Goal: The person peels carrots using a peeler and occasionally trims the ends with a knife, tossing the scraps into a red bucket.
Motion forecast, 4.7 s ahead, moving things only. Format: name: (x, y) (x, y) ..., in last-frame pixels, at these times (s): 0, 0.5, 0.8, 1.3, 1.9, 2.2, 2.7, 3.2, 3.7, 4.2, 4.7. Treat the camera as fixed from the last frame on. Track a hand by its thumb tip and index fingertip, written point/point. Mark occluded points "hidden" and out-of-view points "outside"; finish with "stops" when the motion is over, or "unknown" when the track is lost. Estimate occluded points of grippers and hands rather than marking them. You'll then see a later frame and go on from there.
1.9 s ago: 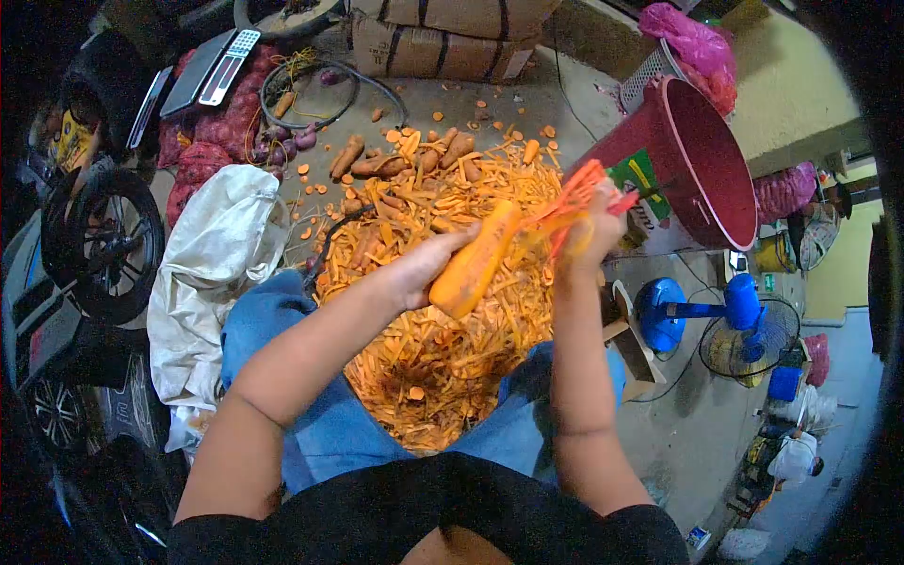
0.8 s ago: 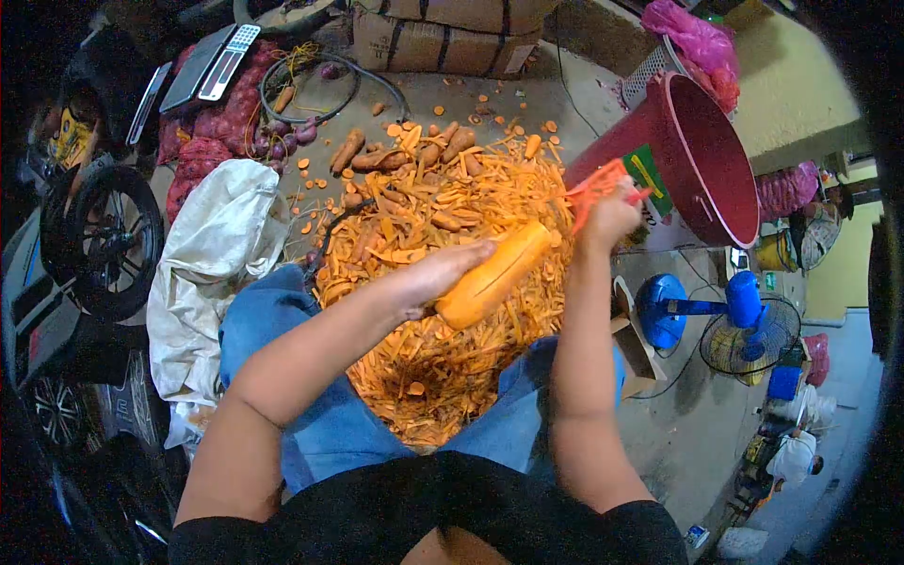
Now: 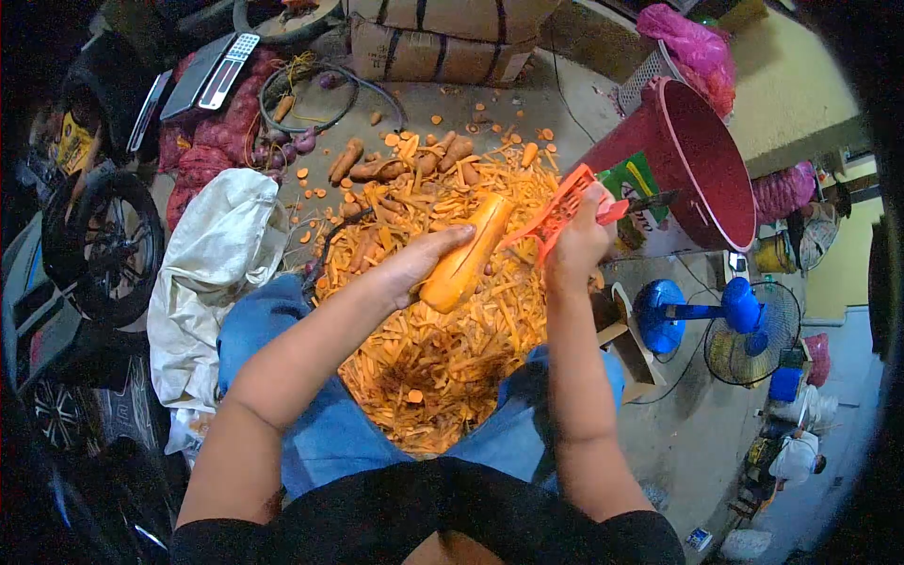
orange plastic peeler: (559, 209) (551, 205) (503, 221) (568, 195) (468, 243) (582, 197) (578, 191) (477, 239) (546, 201) (485, 270) (439, 316)
red-handled knife: (629, 206) (615, 194) (573, 196) (623, 195) (530, 206) (630, 197) (628, 199) (536, 208) (593, 181) (492, 217) (494, 212)
thick peeled carrot: (468, 254) (462, 242) (460, 241) (473, 271) (447, 267) (484, 290) (464, 280) (446, 268) (448, 242) (455, 212) (463, 242)
left hand: (472, 228)/(487, 243) (460, 212)/(479, 226) (450, 213)/(478, 227) (472, 241)/(495, 264) (446, 220)/(474, 232) (482, 255)/(499, 274) (466, 245)/(482, 270) (447, 217)/(474, 232) (468, 260)/(457, 221) (451, 242)/(451, 198) (480, 278)/(484, 228)
right hand: (597, 187)/(581, 194) (589, 178)/(573, 195) (544, 183)/(531, 195) (603, 180)/(592, 185) (495, 204)/(496, 205) (610, 180)/(603, 185) (611, 178)/(593, 182) (512, 198)/(503, 205) (569, 171)/(564, 175) (486, 226)/(490, 224) (433, 254)/(417, 249)

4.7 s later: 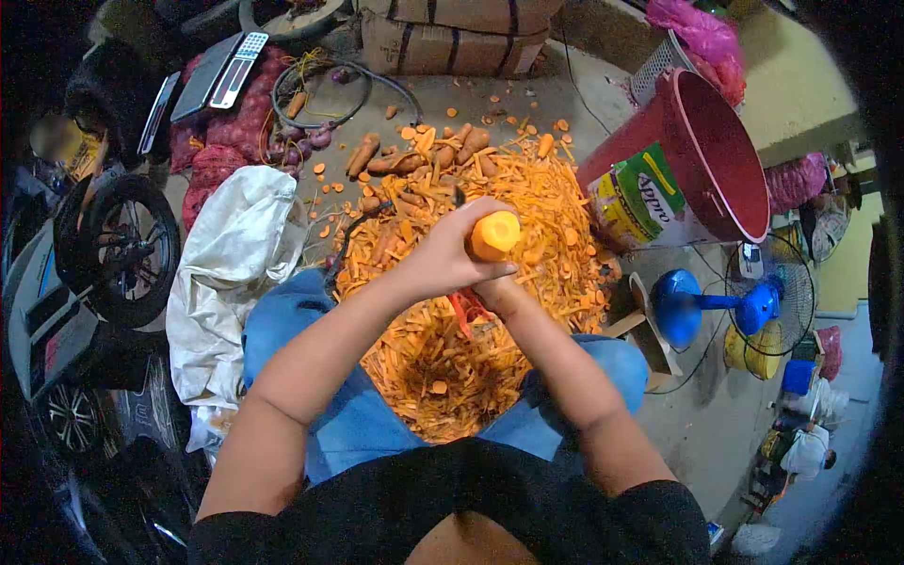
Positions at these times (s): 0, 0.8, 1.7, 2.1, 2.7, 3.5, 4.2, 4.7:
orange plastic peeler: (466, 308) (523, 251) (518, 270) (519, 253) (589, 242) (715, 249) (698, 240) (652, 203)
red-handled knife: (519, 205) (522, 198) (511, 226) (556, 216) (620, 204) (732, 269) (712, 251) (655, 206)
thick peeled carrot: (493, 236) (482, 209) (484, 219) (507, 287) (471, 232) (513, 237) hidden hidden
left hand: (510, 270)/(513, 222) (483, 241)/(473, 197) (478, 253)/(475, 211) (495, 314)/(522, 265) (471, 206)/(476, 212) (523, 258)/(513, 219) (428, 160)/(420, 144) (400, 219)/(392, 220)
right hand: (459, 247)/(443, 242) (517, 205)/(525, 197) (510, 229)/(521, 224) (518, 232)/(522, 243) (603, 200)/(599, 211) (740, 245)/(730, 232) (717, 227)/(707, 219) (661, 182)/(653, 183)

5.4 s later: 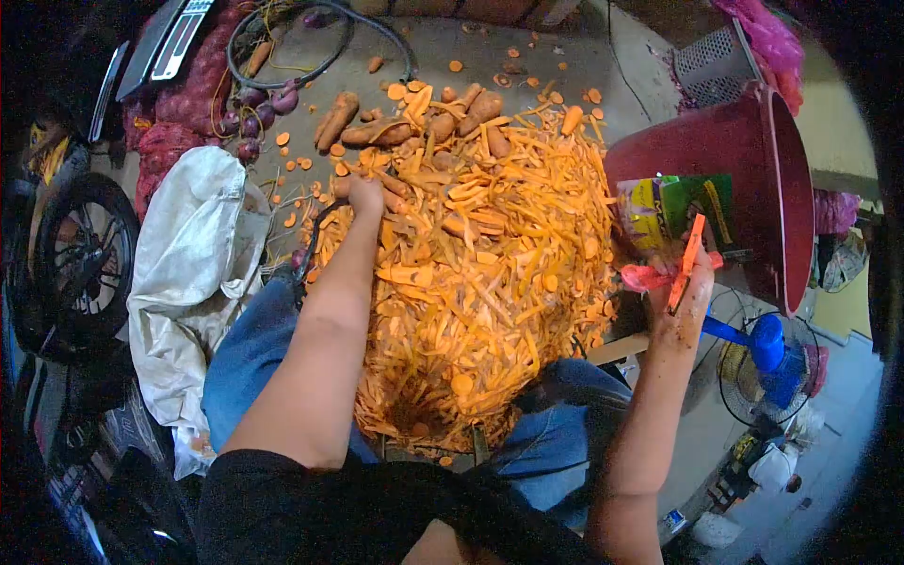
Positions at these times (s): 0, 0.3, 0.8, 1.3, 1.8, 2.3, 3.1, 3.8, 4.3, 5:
orange plastic peeler: (686, 263) (674, 255) (663, 257) (669, 268) (656, 286) (576, 314) (529, 381) (636, 311) (577, 329) (649, 271)
red-handled knife: (692, 266) (680, 257) (685, 246) (697, 255) (702, 276) (672, 274) (640, 339) (695, 306) (651, 320) (709, 278)
medium tapered carrot: (497, 141) (497, 141) (495, 141) (493, 141) (549, 232) (480, 354) (487, 386) (517, 398) (498, 398) (513, 393)
left hand: (376, 175)/(366, 174) (407, 153)/(399, 146) (497, 155)/(508, 141) (499, 152)/(491, 132) (543, 216)/(564, 219) (464, 332)/(508, 345) (486, 343)/(520, 345) (514, 386)/(536, 386) (511, 369)/(533, 373) (520, 382)/(543, 383)
right hand: (698, 232)/(690, 233) (684, 224)/(676, 225) (678, 225)/(669, 228) (690, 235)/(681, 238) (698, 256)/(675, 238) (641, 265)/(612, 283) (616, 337)/(583, 326) (700, 287)/(673, 285) (654, 298)/(629, 293) (702, 260)/(688, 259)

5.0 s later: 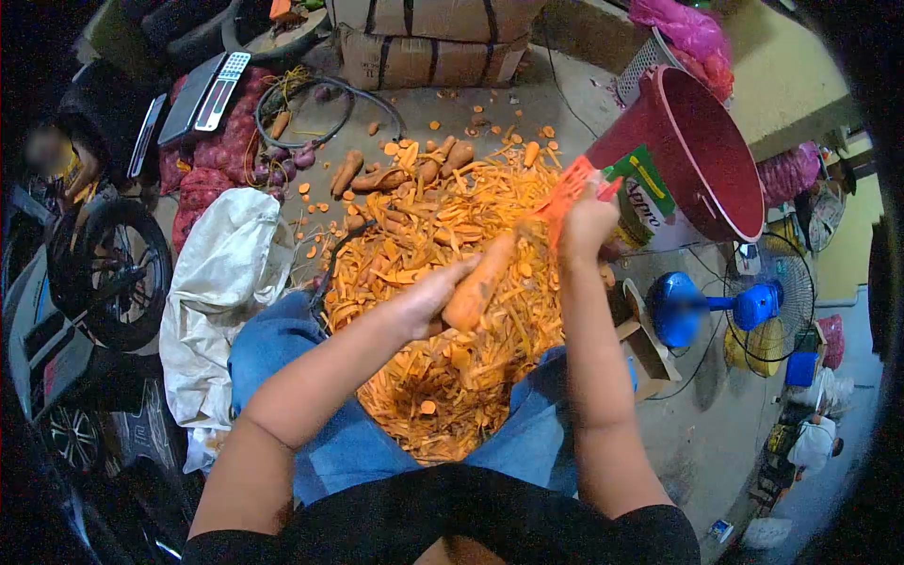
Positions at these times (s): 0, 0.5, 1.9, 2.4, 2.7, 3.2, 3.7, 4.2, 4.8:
orange plastic peeler: (564, 198) (577, 195) (489, 231) (486, 227) (558, 192) (574, 187) (583, 190) (579, 194) (576, 193)
red-handled knife: (610, 189) (624, 190) (540, 199) (535, 198) (612, 183) (625, 180) stops
left hand: (477, 261)/(500, 273) (483, 265)/(506, 278) (470, 242)/(493, 253) (466, 237)/(492, 250) (469, 244)/(492, 259) (476, 246)/(498, 263) (469, 243)/(492, 262) (484, 259)/(502, 272) (471, 245)/(495, 260)
right hand: (596, 176)/(590, 183) (606, 174)/(591, 185) (525, 182)/(523, 195) (522, 180)/(519, 201) (588, 166)/(580, 174) (605, 165)/(593, 174) (611, 171)/(600, 181) (607, 171)/(596, 182) (600, 170)/(588, 181)

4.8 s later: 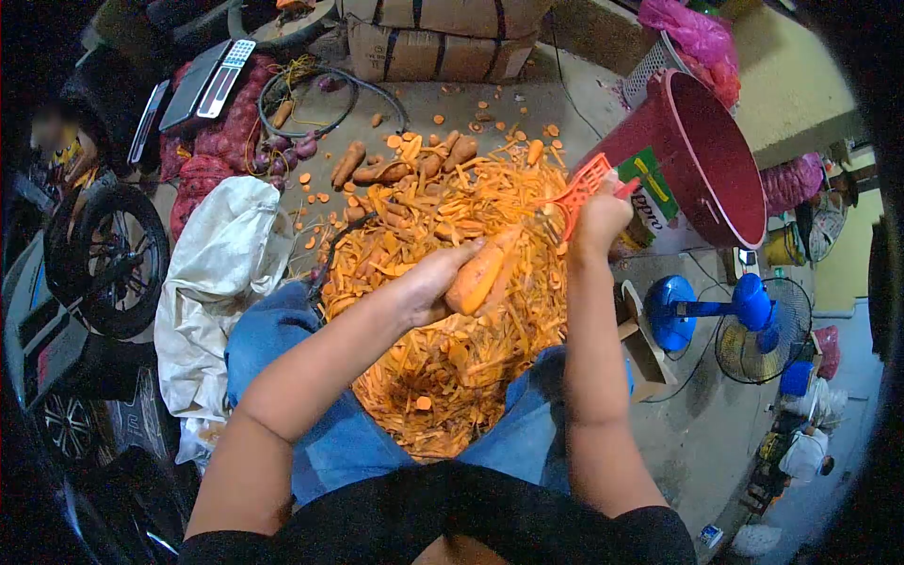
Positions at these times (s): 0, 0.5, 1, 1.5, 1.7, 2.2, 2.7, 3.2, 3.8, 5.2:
orange plastic peeler: (582, 192) (585, 191) (575, 187) (525, 203) (591, 189) (586, 189) (523, 251) (492, 302) (456, 345) (513, 266)
red-handled knife: (630, 186) (634, 189) (622, 183) (583, 179) (644, 187) (637, 186) (542, 189) (487, 238) (438, 298) (525, 214)
medium tapered carrot: (483, 271) (488, 279) (485, 276) (487, 271) (492, 268) (492, 273) (458, 234) (451, 211) (444, 213) (461, 278)
left hand: (475, 240)/(498, 256) (486, 246)/(505, 262) (483, 248)/(501, 267) (481, 229)/(506, 249) (482, 247)/(506, 268) (481, 241)/(496, 267) (460, 257)/(440, 228) (454, 226)/(423, 210) (437, 196)/(450, 200) (463, 309)/(475, 270)
right hand: (607, 169)/(594, 181) (614, 170)/(604, 177) (604, 165)/(592, 175) (568, 164)/(555, 171) (623, 170)/(609, 179) (617, 170)/(604, 178) (515, 205)/(509, 211) (475, 264)/(481, 272) (439, 316)/(454, 320) (506, 221)/(508, 224)

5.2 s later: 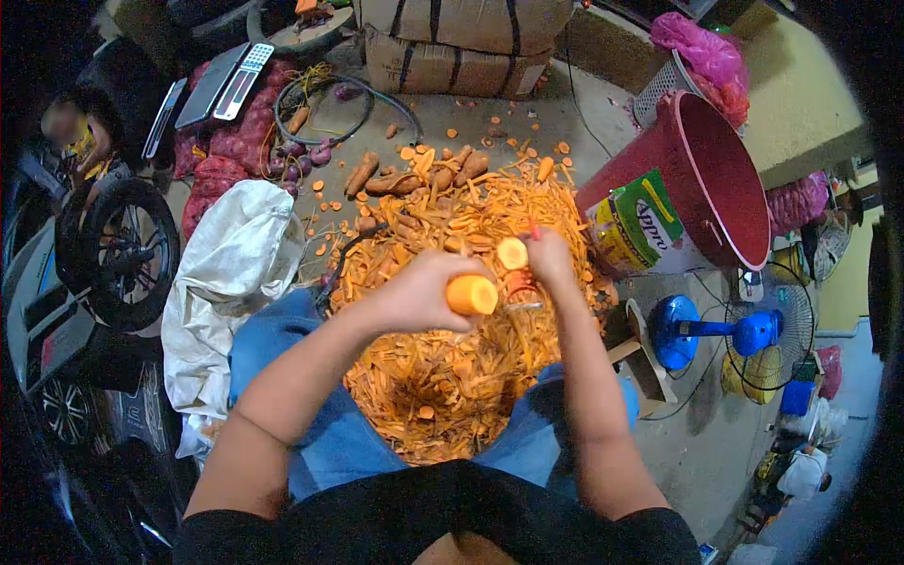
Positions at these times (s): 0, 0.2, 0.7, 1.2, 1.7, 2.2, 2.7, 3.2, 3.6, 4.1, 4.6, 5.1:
orange plastic peeler: (520, 282) (492, 311) (481, 289) (477, 294) (518, 270) (608, 263) (652, 249) (595, 235) (568, 225) (571, 227) (586, 228) (587, 232)
red-handled knife: (534, 233) (494, 253) (509, 218) (465, 250) (537, 237) (646, 232) (707, 219) (629, 198) (593, 195) (591, 205) (615, 202) (631, 211)
medium tapered carrot: (470, 294) (457, 260) (456, 239) (444, 230) (447, 277) (436, 326) (765, 169) hidden hidden hidden hidden hidden
long unpeeled carrot: (451, 169) (451, 169) (451, 169) (451, 169) (451, 169) (451, 169) (451, 169) (451, 169) (451, 169) (456, 155) (470, 142) (471, 158)
left hand: (472, 323)/(484, 287) (473, 285)/(472, 245) (464, 263)/(452, 222) (462, 255)/(445, 233) (454, 306)/(461, 275) (435, 330)/(440, 307) (689, 120)/(690, 87) (390, 241)/(378, 244) (436, 180)/(432, 176) (447, 176)/(439, 169) (460, 147)/(469, 157) (450, 139)/(481, 157)
right hand: (515, 239)/(517, 242) (480, 264)/(482, 265) (487, 227)/(471, 233) (475, 262)/(487, 259) (522, 243)/(525, 249) (629, 224)/(623, 232) (682, 216)/(670, 221) (609, 198)/(607, 210) (577, 193)/(580, 204) (583, 215)/(581, 206) (595, 197)/(592, 206) (613, 199)/(598, 207)

